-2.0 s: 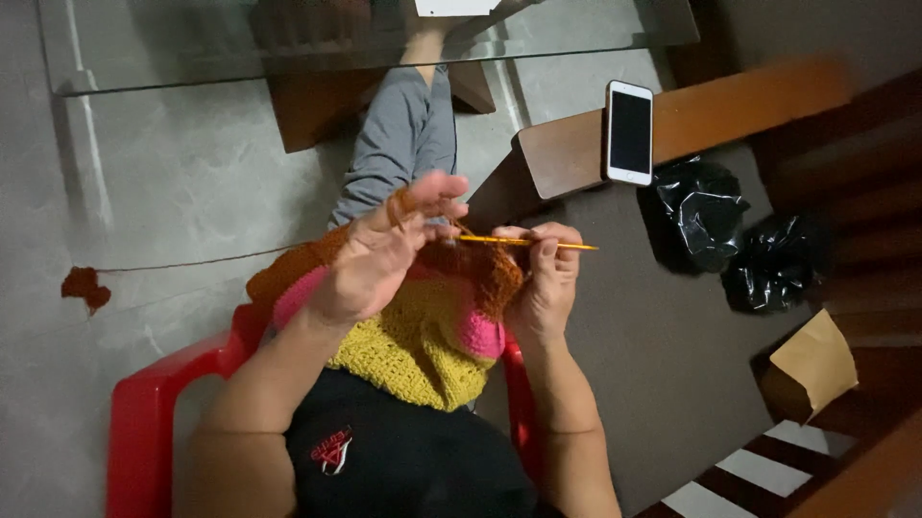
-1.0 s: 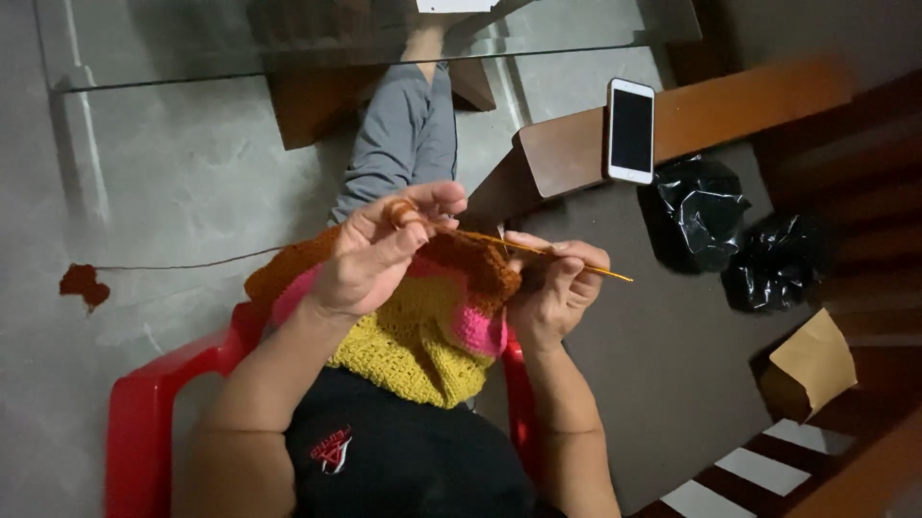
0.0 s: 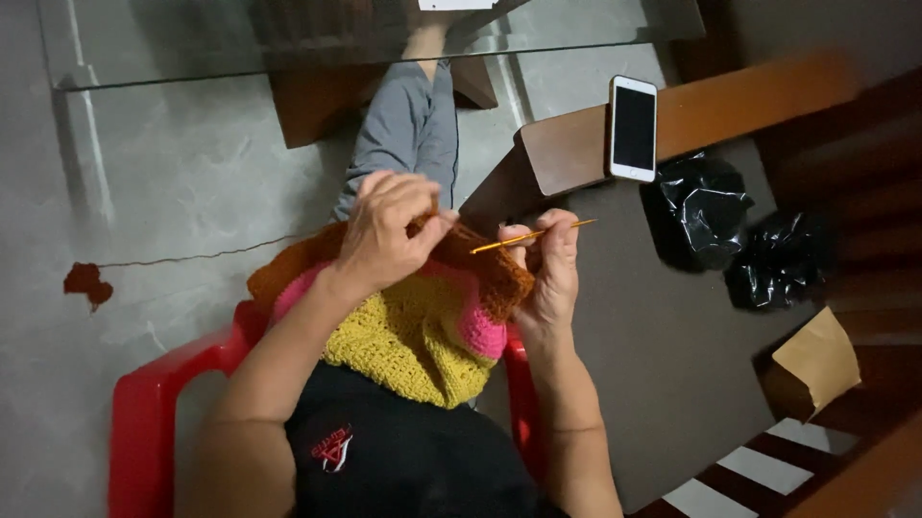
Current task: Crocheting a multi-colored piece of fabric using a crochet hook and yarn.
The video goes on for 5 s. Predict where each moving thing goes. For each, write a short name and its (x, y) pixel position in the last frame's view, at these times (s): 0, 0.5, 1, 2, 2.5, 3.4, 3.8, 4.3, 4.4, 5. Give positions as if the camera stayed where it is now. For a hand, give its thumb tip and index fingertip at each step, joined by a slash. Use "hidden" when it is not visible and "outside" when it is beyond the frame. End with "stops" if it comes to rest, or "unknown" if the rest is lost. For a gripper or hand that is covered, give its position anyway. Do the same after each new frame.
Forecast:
orange crochet hook: (533, 236) (528, 236) (521, 256) (542, 244) (550, 252) (537, 291) (488, 295) (524, 313) (527, 308) (558, 282)
brown, pink and yellow crocheted fabric: (411, 314) (411, 321) (407, 325) (410, 329) (410, 330) (412, 341) (411, 342) (405, 327) stops
left hand: (454, 219)/(434, 214) (488, 264)/(456, 157) (480, 277)/(463, 185) (473, 290)/(485, 216) (466, 299)/(485, 234) (455, 276)/(476, 236) (466, 273)/(460, 206) (455, 270)/(449, 243) (455, 271)/(449, 246) (460, 277)/(447, 260)
right hand: (570, 226)/(547, 222) (563, 228)/(545, 223) (537, 257)/(525, 256) (573, 231)/(552, 234) (579, 243)/(556, 243) (547, 302)/(535, 288) (468, 302)/(481, 299) (526, 335)/(510, 307) (546, 334)/(531, 310) (583, 292)/(569, 285)

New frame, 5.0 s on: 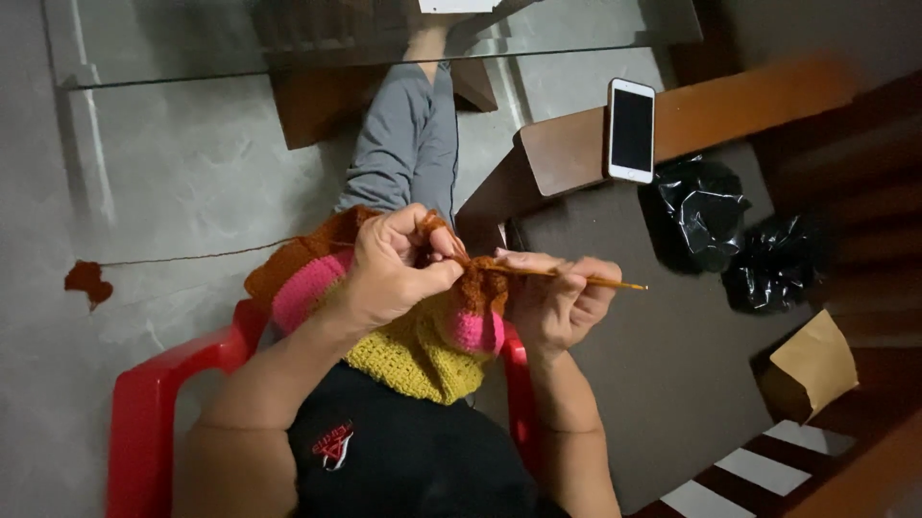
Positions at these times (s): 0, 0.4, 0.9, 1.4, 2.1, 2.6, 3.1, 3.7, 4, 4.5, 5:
orange crochet hook: (559, 275) (562, 293) (539, 284) (458, 314) (402, 376) (477, 332) (460, 350) (438, 336) (456, 326) (457, 295) (463, 321)
brown, pink and yellow crocheted fabric: (409, 322) (410, 331) (403, 328) (356, 346) (353, 362) (379, 389) (377, 393) (356, 376) (369, 373) (366, 360) (358, 363)
left hand: (462, 269)/(449, 252) (469, 270)/(454, 255) (458, 257)/(441, 246) (392, 261)/(370, 255) (366, 288)/(345, 274) (374, 354)/(371, 307) (365, 343)/(362, 240) (208, 353)/(325, 288) (366, 348)/(361, 245) (359, 336)/(368, 258) (347, 334)/(358, 270)
right hand: (583, 285)/(569, 278) (580, 308)/(572, 298) (516, 291)/(512, 282) (437, 313)/(435, 298) (374, 337)/(378, 345) (456, 327)/(452, 338) (454, 343)/(437, 336) (446, 328)/(431, 321) (457, 321)/(447, 313) (456, 287)/(443, 292) (456, 318)/(448, 315)

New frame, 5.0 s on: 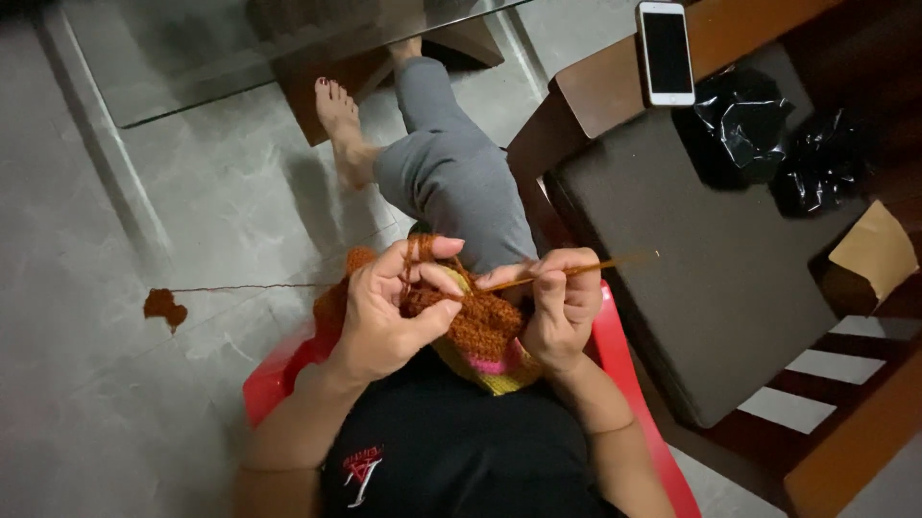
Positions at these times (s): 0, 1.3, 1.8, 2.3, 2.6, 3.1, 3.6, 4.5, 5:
orange crochet hook: (562, 273) (547, 260) (516, 353) (497, 328) (507, 349) (555, 290) (539, 272) (492, 311) (562, 294)
left hand: (461, 305)/(457, 245) (465, 308)/(460, 249) (451, 293)/(449, 282) (469, 303)/(454, 247) (456, 289)/(444, 252) (463, 300)/(451, 279) (443, 247)/(437, 221) (469, 303)/(405, 205) (456, 311)/(439, 221)
right hand: (559, 272)/(544, 272) (546, 256)/(531, 260) (495, 329)/(492, 309) (481, 325)/(477, 306) (486, 350)/(482, 323) (555, 293)/(538, 290) (533, 267)/(521, 271) (472, 316)/(474, 304) (566, 292)/(544, 285)

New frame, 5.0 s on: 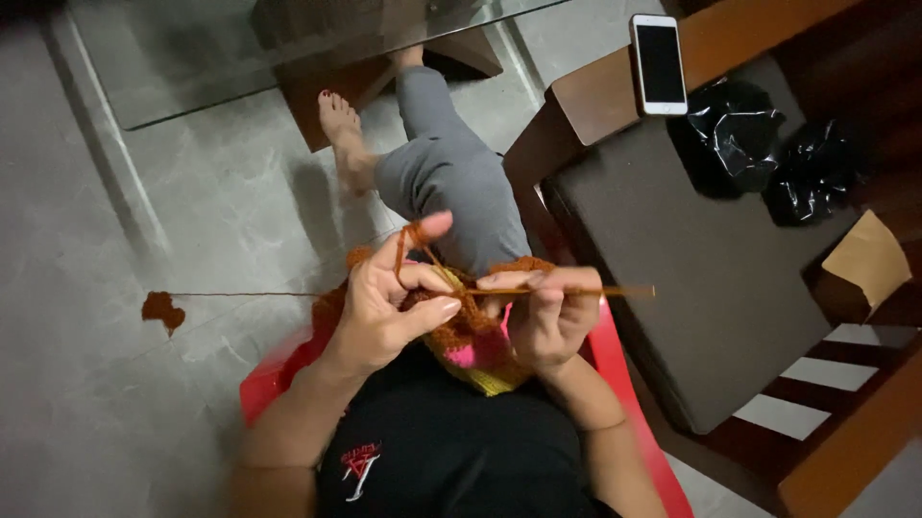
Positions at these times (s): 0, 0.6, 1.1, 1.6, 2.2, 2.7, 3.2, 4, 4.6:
orange crochet hook: (559, 292) (492, 298) (547, 302) (524, 265) (532, 264) (523, 245) (540, 281) (476, 298) (518, 297)
left hand: (455, 309)/(439, 221) (467, 304)/(439, 216) (443, 317)/(454, 244) (460, 292)/(456, 242) (466, 299)/(439, 206) (460, 290)/(442, 216) (448, 288)/(438, 236) (456, 286)/(446, 229) (454, 294)/(433, 275)
right hand: (563, 289)/(542, 284) (481, 310)/(482, 299) (555, 307)/(532, 298) (530, 260)/(518, 261) (514, 264)/(512, 274) (523, 237)/(510, 240) (530, 273)/(516, 285) (457, 299)/(462, 296) (507, 304)/(493, 292)

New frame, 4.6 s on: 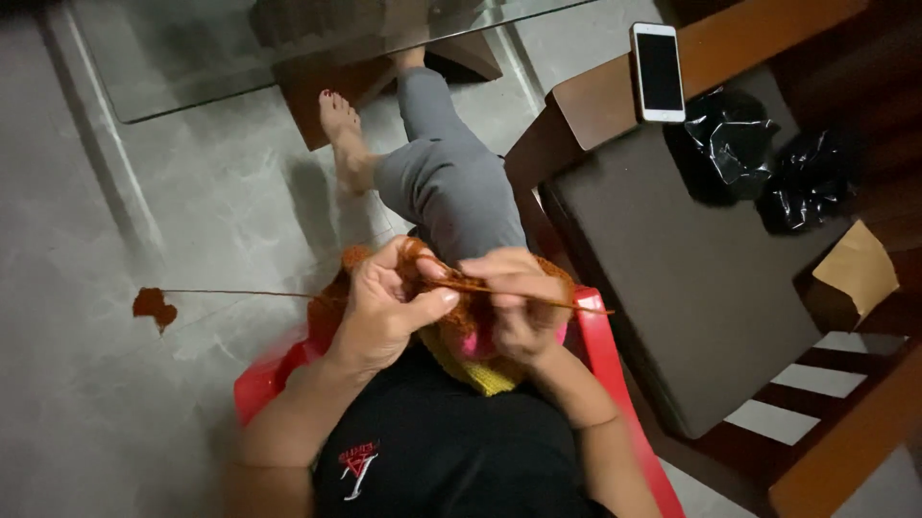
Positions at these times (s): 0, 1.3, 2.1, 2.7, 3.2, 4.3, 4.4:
orange crochet hook: (521, 296) (540, 309) (520, 308) (523, 299) (551, 254) (537, 310) (541, 309)
left hand: (457, 293)/(436, 273) (453, 296)/(413, 190) (466, 299)/(407, 196) (465, 300)/(420, 206) (409, 238)/(396, 252) (453, 299)/(435, 201) (448, 300)/(438, 205)
right hand: (511, 302)/(496, 291) (524, 323)/(511, 298) (508, 314)/(495, 293) (524, 295)/(514, 293) (560, 244)/(546, 249) (526, 317)/(511, 295) (528, 316)/(514, 295)

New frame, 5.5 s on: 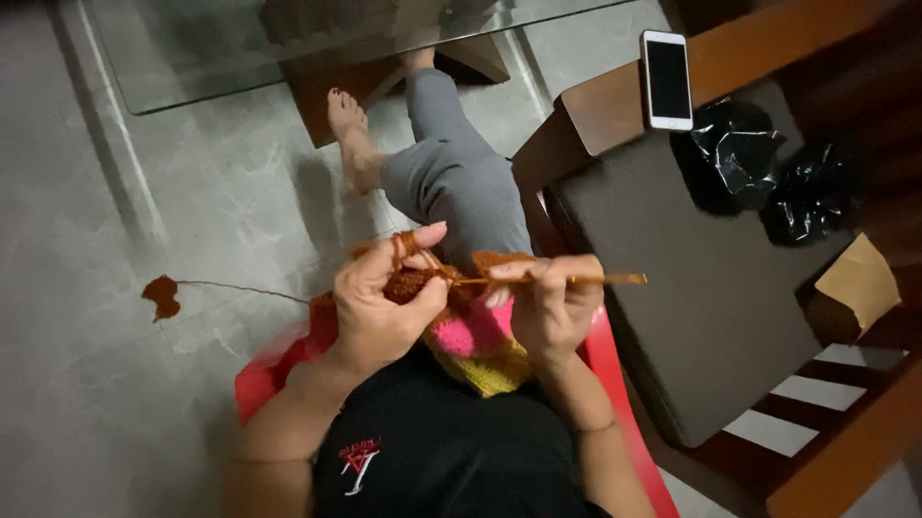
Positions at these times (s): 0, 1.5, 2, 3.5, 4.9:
orange crochet hook: (547, 281) (550, 241) hidden (488, 316) (479, 295)
left hand: (448, 283)/(441, 226) (412, 264)/(422, 278) (467, 292)/(386, 172) (460, 274)/(434, 225) (462, 298)/(436, 206)
right hand: (553, 275)/(537, 273) (554, 229)/(540, 240) (502, 279)/(490, 278) (477, 307)/(470, 287) (465, 303)/(463, 297)

